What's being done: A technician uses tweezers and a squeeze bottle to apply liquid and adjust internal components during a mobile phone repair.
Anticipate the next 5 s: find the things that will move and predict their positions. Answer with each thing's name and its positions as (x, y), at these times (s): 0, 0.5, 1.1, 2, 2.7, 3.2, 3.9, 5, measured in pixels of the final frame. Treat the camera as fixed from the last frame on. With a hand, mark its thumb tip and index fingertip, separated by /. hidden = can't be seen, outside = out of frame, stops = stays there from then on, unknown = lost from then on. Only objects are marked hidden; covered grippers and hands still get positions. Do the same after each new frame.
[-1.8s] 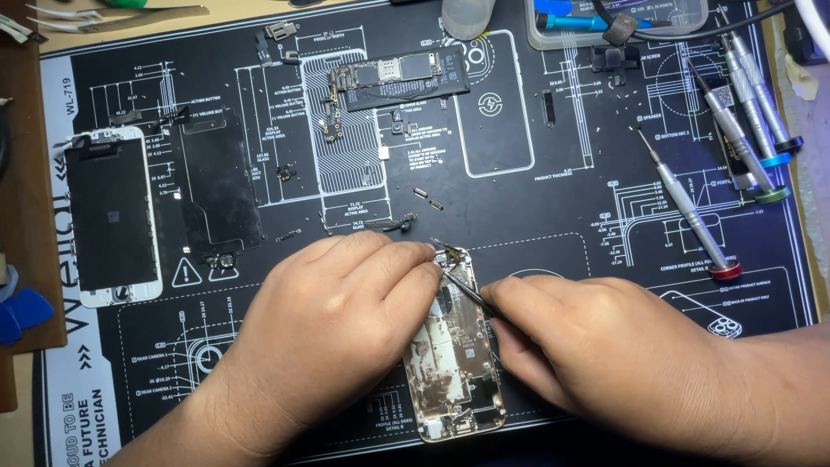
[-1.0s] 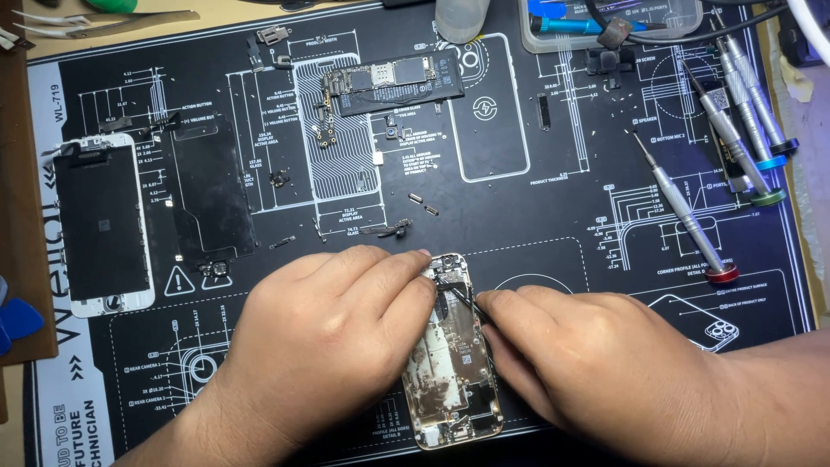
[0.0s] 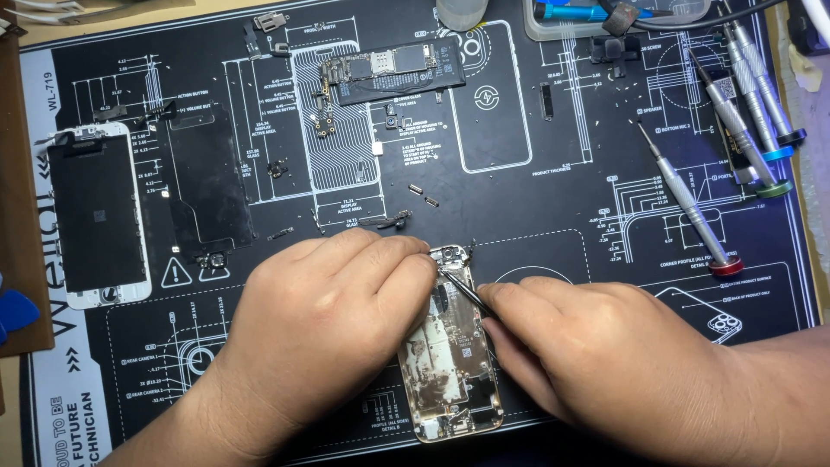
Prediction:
thin black flex cable: (469, 253) (463, 247) (452, 259) (463, 253) (460, 252) (458, 257) (460, 248) (470, 252)
left hand: (411, 240)/(410, 275) (399, 241)/(402, 279) (409, 254)/(409, 281) (412, 245)/(409, 273) (419, 252)/(412, 278) (413, 252)/(407, 292) (416, 249)/(412, 285) (422, 248)/(416, 281)
right hand: (491, 331)/(485, 305) (489, 335)/(495, 310) (485, 327)/(499, 303) (479, 332)/(492, 304) (475, 331)/(494, 304) (477, 324)/(496, 307) (475, 320)/(500, 306) (476, 318)/(505, 309)

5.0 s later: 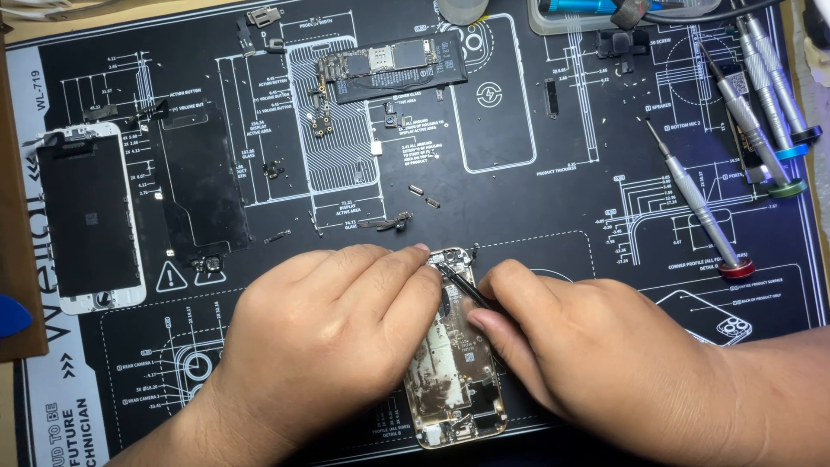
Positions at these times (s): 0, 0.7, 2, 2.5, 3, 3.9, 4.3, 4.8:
thin black flex cable: (472, 256) (476, 255) (474, 257) (471, 251) (467, 252) (470, 255) (458, 246) (471, 252)
right hand: (478, 323)/(508, 314) (483, 323)/(504, 306) (479, 320)/(513, 321) (481, 322)/(518, 324) (479, 317)/(519, 324) (480, 322)/(520, 328) (479, 318)/(514, 321) (485, 322)/(518, 321)

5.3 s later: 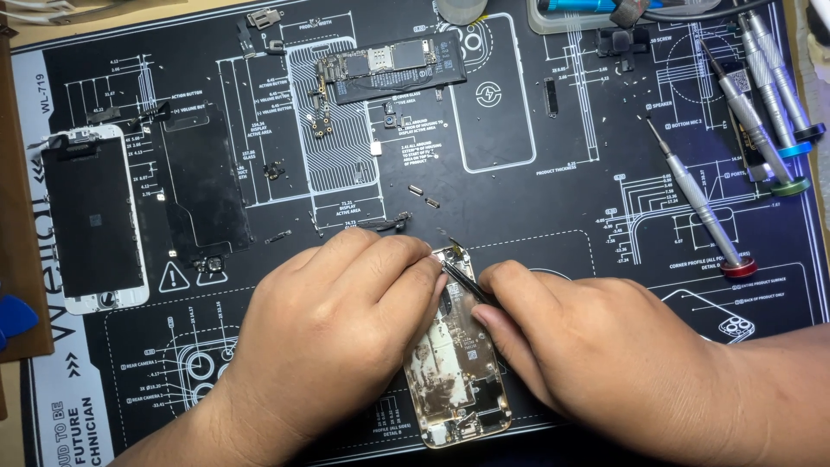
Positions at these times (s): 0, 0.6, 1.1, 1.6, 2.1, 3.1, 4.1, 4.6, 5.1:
thin black flex cable: (458, 246) (465, 245) (468, 249) (460, 244) (464, 244) (464, 244) (445, 273) stops
left hand: (438, 264)/(422, 271) (426, 252)/(418, 275) (439, 262)/(421, 273) (433, 253)/(422, 280) (436, 255)/(420, 278) (424, 246)/(420, 283) (396, 286)/(413, 284) (400, 277)/(407, 275) (419, 262)/(385, 296)
right hand: (484, 316)/(506, 307) (479, 315)/(518, 320) (483, 316)/(509, 311) (483, 315)/(512, 315) (481, 315)/(509, 315) (484, 317)/(511, 314) (482, 320)/(502, 301) stops

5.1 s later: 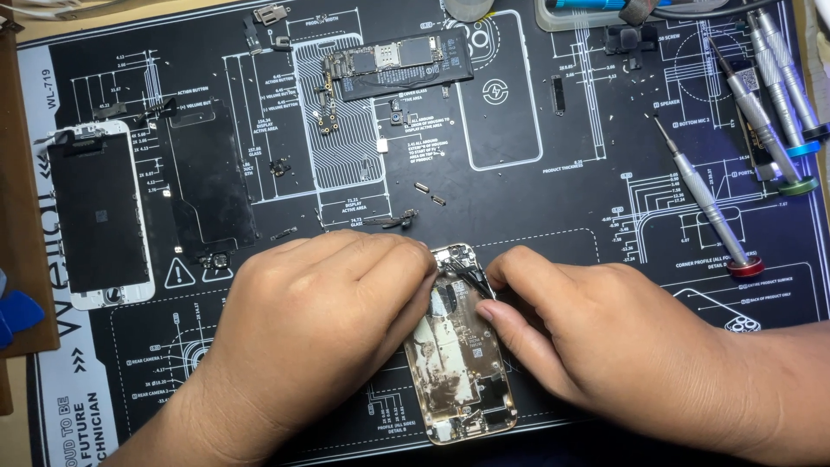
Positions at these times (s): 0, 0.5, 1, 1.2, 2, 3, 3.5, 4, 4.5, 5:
thin black flex cable: (453, 266) (452, 266) (451, 268) (450, 269) (449, 266) (453, 263) (458, 258) (465, 239) (477, 246) (464, 236)
left hand: (427, 259)/(393, 293) (406, 269)/(420, 269) (411, 261)/(419, 266) (410, 260)/(412, 281) (415, 262)/(417, 278) (415, 262)/(424, 260) (447, 271)/(421, 266) (424, 255)/(428, 268) (427, 250)/(419, 275) (440, 252)/(421, 273)

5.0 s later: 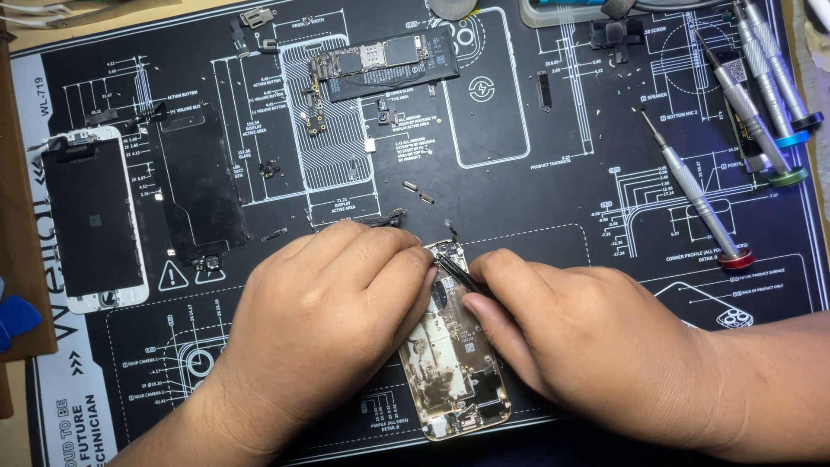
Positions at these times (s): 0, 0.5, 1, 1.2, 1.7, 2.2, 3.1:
left hand: (425, 250)/(407, 271) (408, 243)/(412, 270) stops
right hand: (473, 307)/(495, 295) (476, 309)/(491, 286) stops

